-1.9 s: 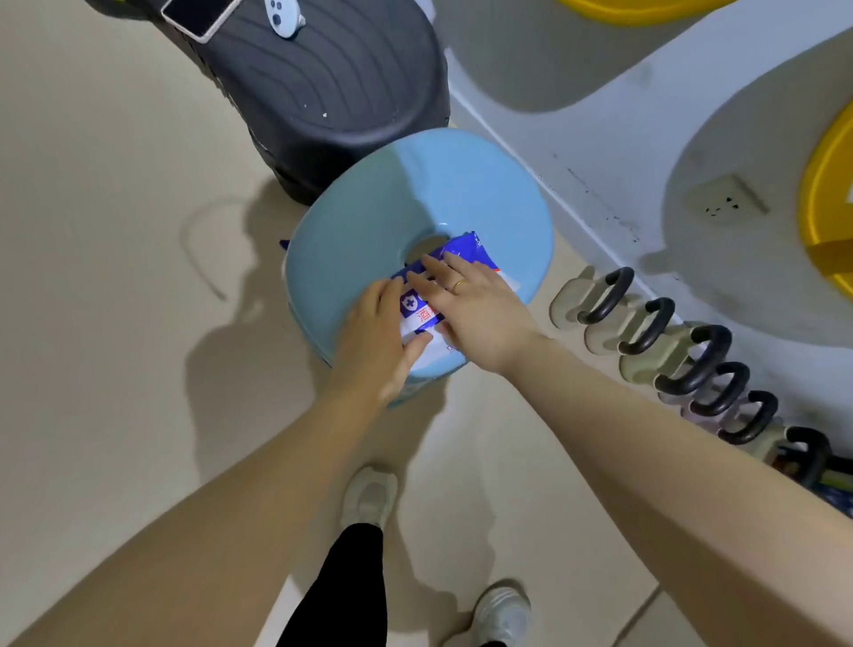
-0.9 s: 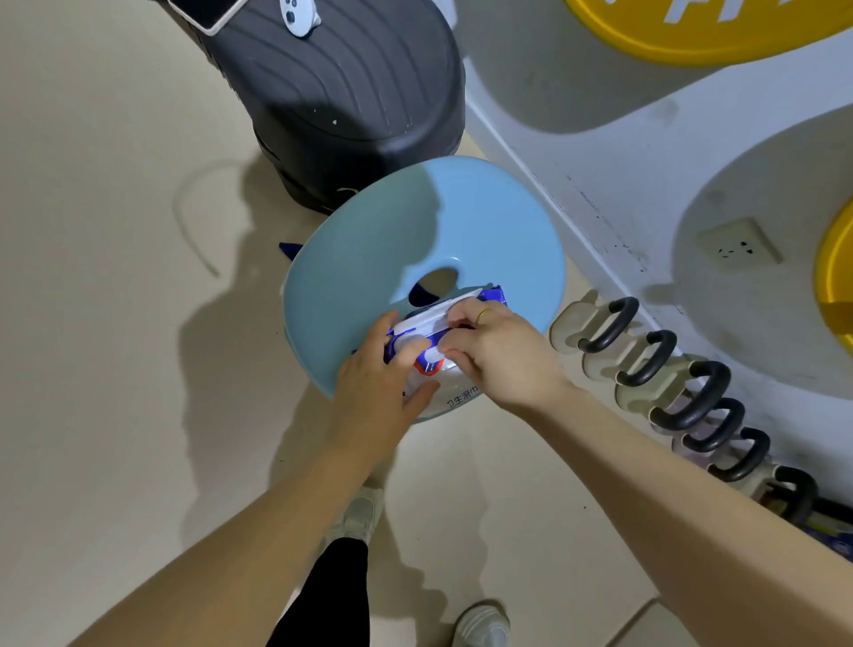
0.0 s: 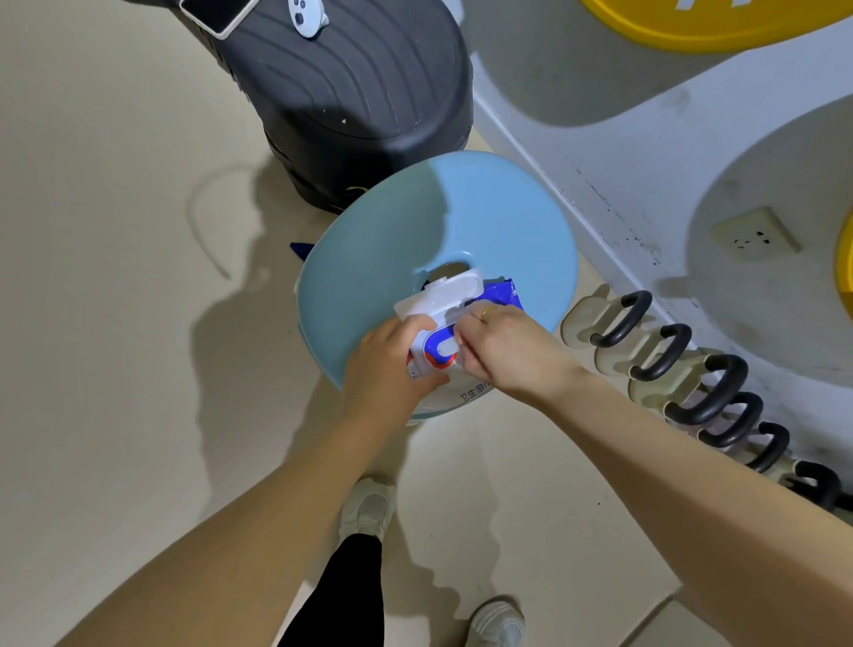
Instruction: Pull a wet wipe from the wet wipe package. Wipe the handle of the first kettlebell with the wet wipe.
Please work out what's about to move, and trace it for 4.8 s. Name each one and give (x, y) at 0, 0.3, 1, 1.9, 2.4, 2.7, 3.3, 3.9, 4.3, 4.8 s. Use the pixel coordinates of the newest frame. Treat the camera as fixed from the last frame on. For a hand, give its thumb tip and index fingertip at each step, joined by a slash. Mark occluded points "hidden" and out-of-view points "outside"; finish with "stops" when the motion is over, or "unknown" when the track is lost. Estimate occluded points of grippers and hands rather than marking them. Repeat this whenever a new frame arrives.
blue and white wet wipe package: (450, 340) (455, 341) (453, 342) (474, 346) (469, 351) (472, 351) (458, 354) (458, 354) hidden hidden
white wet wipe: hidden hidden hidden (502, 337) (520, 350) (597, 367) (625, 377) (736, 383) (667, 342) (621, 335)
left hand: (449, 376)/(432, 333) (450, 374)/(432, 328) (447, 374)/(446, 356) (483, 362)/(460, 362) (468, 353)/(464, 356) (457, 357)/(460, 354) (624, 360)/(613, 377) (721, 358)/(731, 371) (625, 329)/(627, 327) (617, 302)/(628, 324)
right hand: (483, 363)/(478, 351) (480, 343)/(486, 350) (488, 330)/(489, 337) (527, 317)/(521, 330) (557, 315)/(554, 326) (656, 316)/(632, 319) (674, 356)/(626, 346) (776, 362)/(739, 354) (715, 343)/(710, 349) (646, 330)/(636, 331)

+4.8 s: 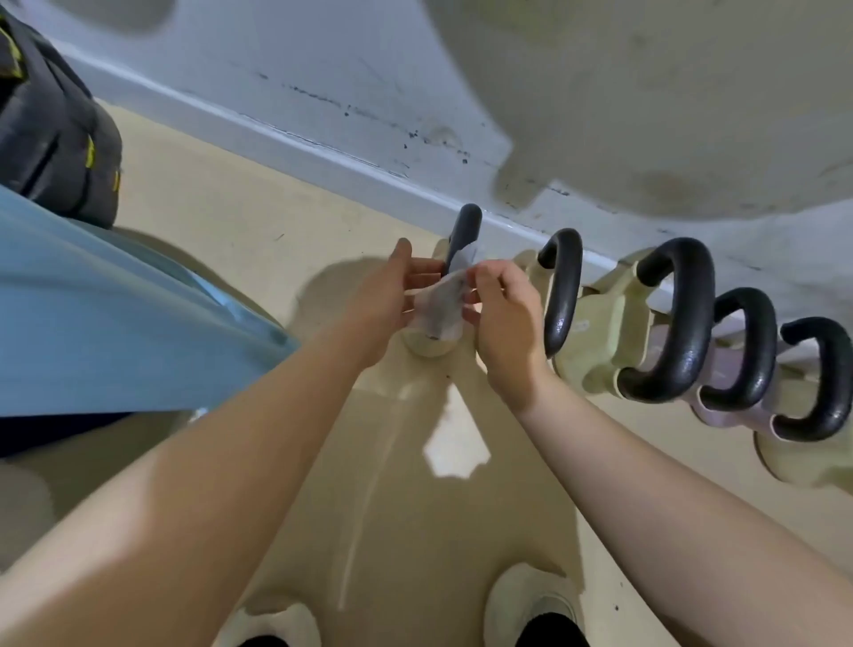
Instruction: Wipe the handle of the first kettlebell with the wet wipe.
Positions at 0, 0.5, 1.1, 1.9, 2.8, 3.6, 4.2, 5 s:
white wet wipe: (446, 296) (460, 248) (449, 261) (458, 226) (444, 263) (440, 308) (629, 351) (587, 311)
left hand: (407, 241)/(452, 271) (370, 251)/(416, 273) (344, 248)/(396, 266) (468, 249)/(461, 271) (403, 245)/(420, 260) (414, 259)/(452, 292) (520, 286)/(520, 238) (504, 289)/(518, 302)
right hand: (482, 263)/(459, 273) (449, 247)/(460, 237) (434, 307)/(446, 303) (457, 208)/(451, 217) (441, 258)/(438, 267) (423, 305)/(428, 309) (600, 343)/(590, 333) (568, 316)/(550, 295)

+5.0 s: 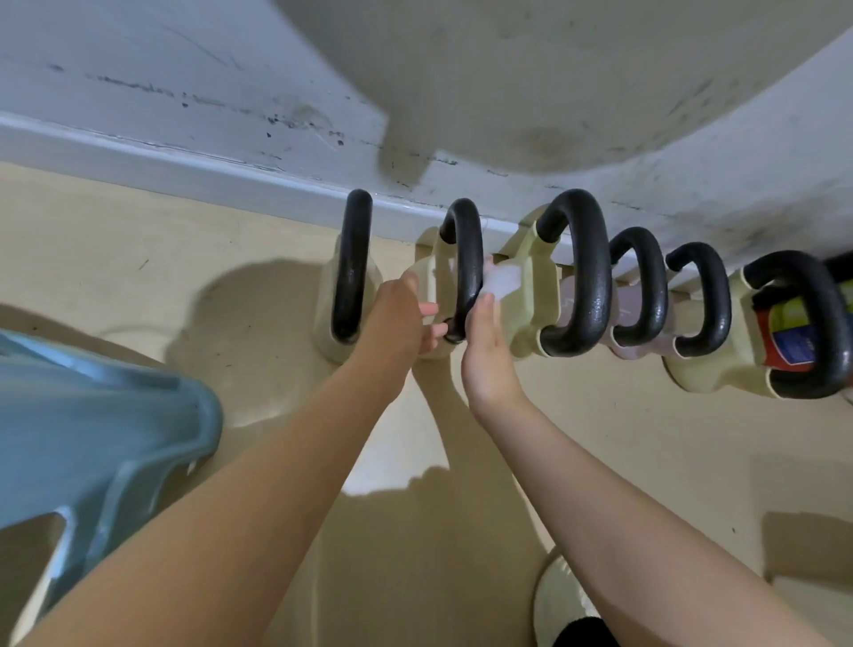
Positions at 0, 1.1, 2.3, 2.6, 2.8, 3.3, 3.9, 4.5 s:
white wet wipe: (498, 280) (464, 232) (465, 232) (490, 207) (467, 225) (471, 253) (464, 311) (454, 339)
left hand: (411, 275)/(430, 285) (403, 257)/(439, 292) (493, 303)/(503, 293) (486, 299)/(497, 290) (481, 277)/(487, 278) (401, 249)/(447, 266) (372, 272)/(423, 288) (400, 273)/(451, 307)
right hand: (481, 290)/(459, 271) (440, 298)/(429, 278) (471, 221)/(474, 236) (492, 215)/(475, 220) (472, 221)/(463, 249) (487, 248)/(456, 266) (445, 303)/(503, 269) (451, 331)/(452, 300)

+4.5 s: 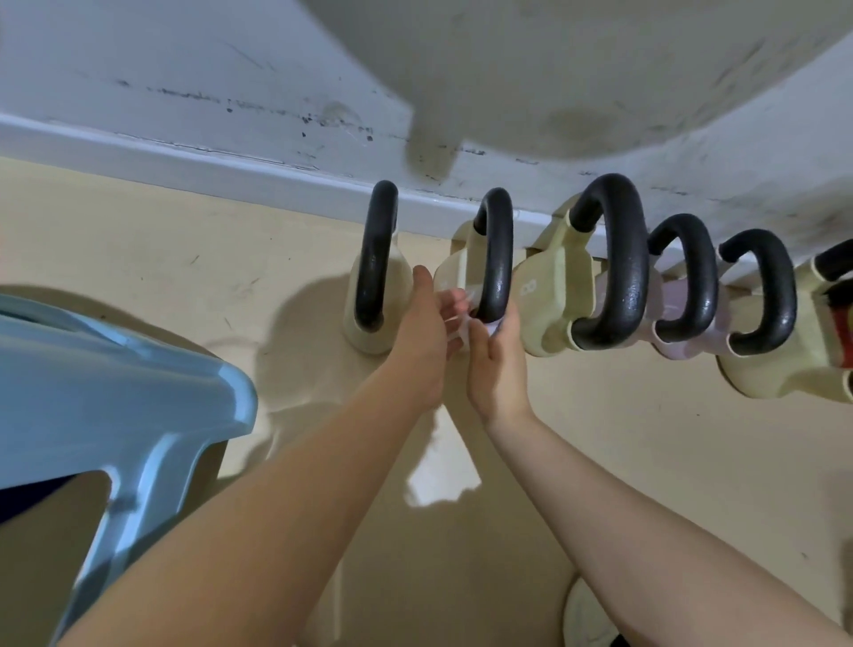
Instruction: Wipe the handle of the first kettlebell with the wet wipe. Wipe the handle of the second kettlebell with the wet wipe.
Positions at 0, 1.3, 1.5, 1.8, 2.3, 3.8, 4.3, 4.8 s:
white wet wipe: (477, 328) (667, 339) (658, 326) (704, 341) (627, 342) (593, 340) (626, 322) (658, 240)
left hand: (423, 261)/(474, 295) (647, 338)/(665, 308) (614, 342)/(640, 312) (581, 308)/(589, 297) (607, 284)/(641, 294) (552, 269)/(579, 278) (580, 281)/(591, 281) (644, 261)/(651, 261)
right hand: (474, 320)/(476, 289) (676, 315)/(661, 321) (687, 296)/(681, 309) (748, 318)/(737, 314) (632, 365)/(614, 292) (566, 334)/(584, 309) (607, 314)/(624, 268) (628, 285)/(630, 249)

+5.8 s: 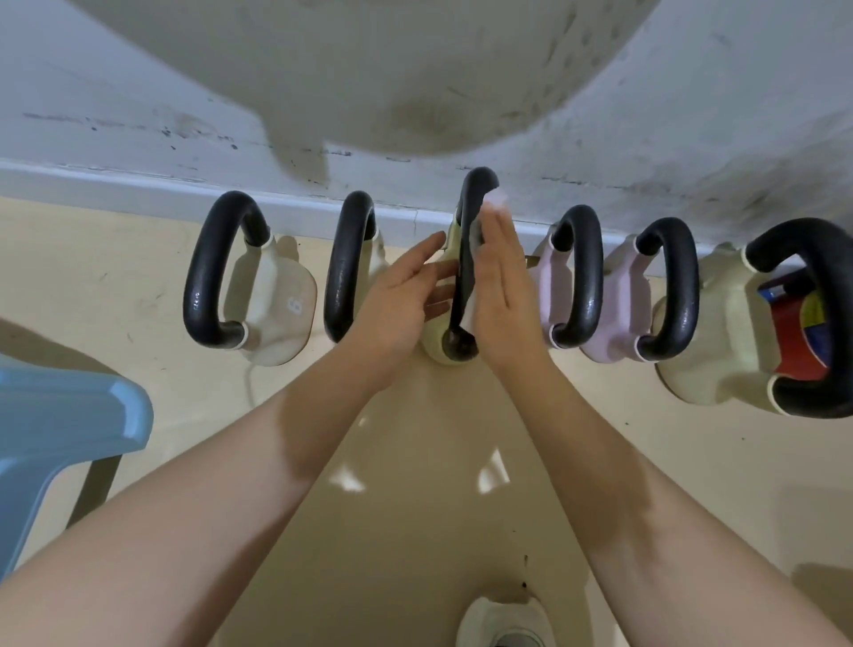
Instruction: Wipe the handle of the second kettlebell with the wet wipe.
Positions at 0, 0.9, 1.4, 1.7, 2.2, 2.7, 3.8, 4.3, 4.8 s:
white wet wipe: (480, 260) (488, 221) (504, 235) hidden hidden hidden (497, 231) hidden hidden
large pale green kettlebell with black handle: (462, 269) (465, 271) (468, 270) (468, 268) (464, 265) (462, 270) (470, 278) (472, 332) (476, 339)
left hand: (438, 260)/(448, 227) (476, 252)/(474, 196) (477, 253)/(467, 201) (473, 255)/(464, 205) (408, 304)/(429, 287) (381, 296)/(429, 303) (492, 181)/(499, 241) (502, 326)/(498, 326) (521, 312)/(522, 320)
right hand: (487, 245)/(492, 209) (486, 217)/(487, 177) (500, 186)/(470, 226) (487, 174)/(461, 168) (422, 301)/(442, 311) (438, 300)/(459, 297) (500, 203)/(481, 174) (507, 203)/(460, 259) (508, 261)/(485, 294)

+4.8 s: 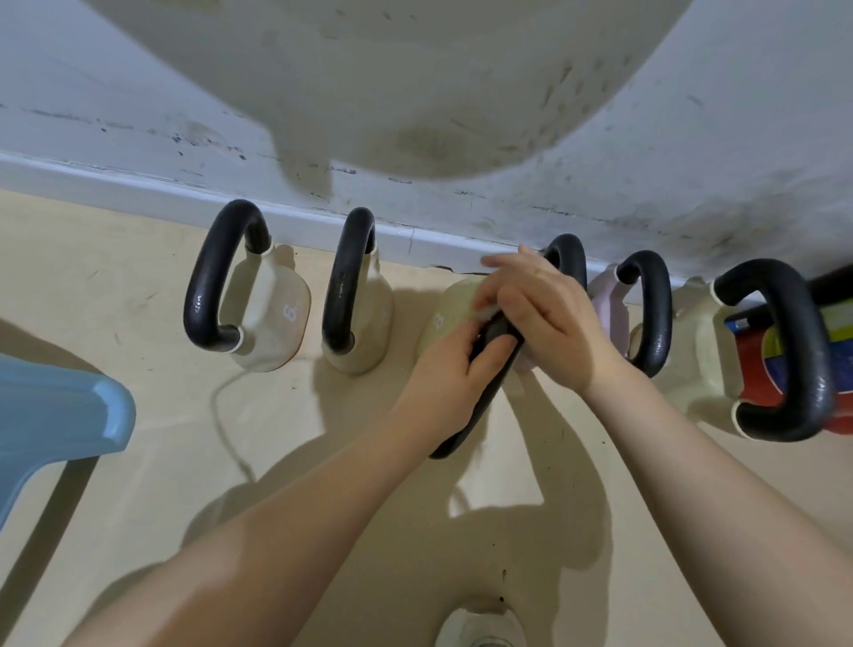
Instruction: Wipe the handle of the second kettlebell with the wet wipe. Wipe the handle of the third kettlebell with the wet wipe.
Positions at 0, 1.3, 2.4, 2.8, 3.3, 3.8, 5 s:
white wet wipe: hidden (465, 204) (490, 315) (442, 304) (560, 354) (663, 365) (565, 349)
large pale green kettlebell with black handle: (467, 354) (462, 296) (460, 272) stops
left hand: (512, 329)/(512, 336) (467, 218)/(478, 259) (427, 280)/(432, 324) (445, 332)/(458, 263) (534, 322)/(532, 348) (563, 331)/(574, 331) (576, 317)/(572, 307)
right hand: (502, 281)/(478, 311) (469, 223)/(455, 202) (446, 363)/(429, 342) (478, 263)/(452, 265) (598, 340)/(575, 307) (630, 349)/(647, 368) (578, 347)/(579, 327)

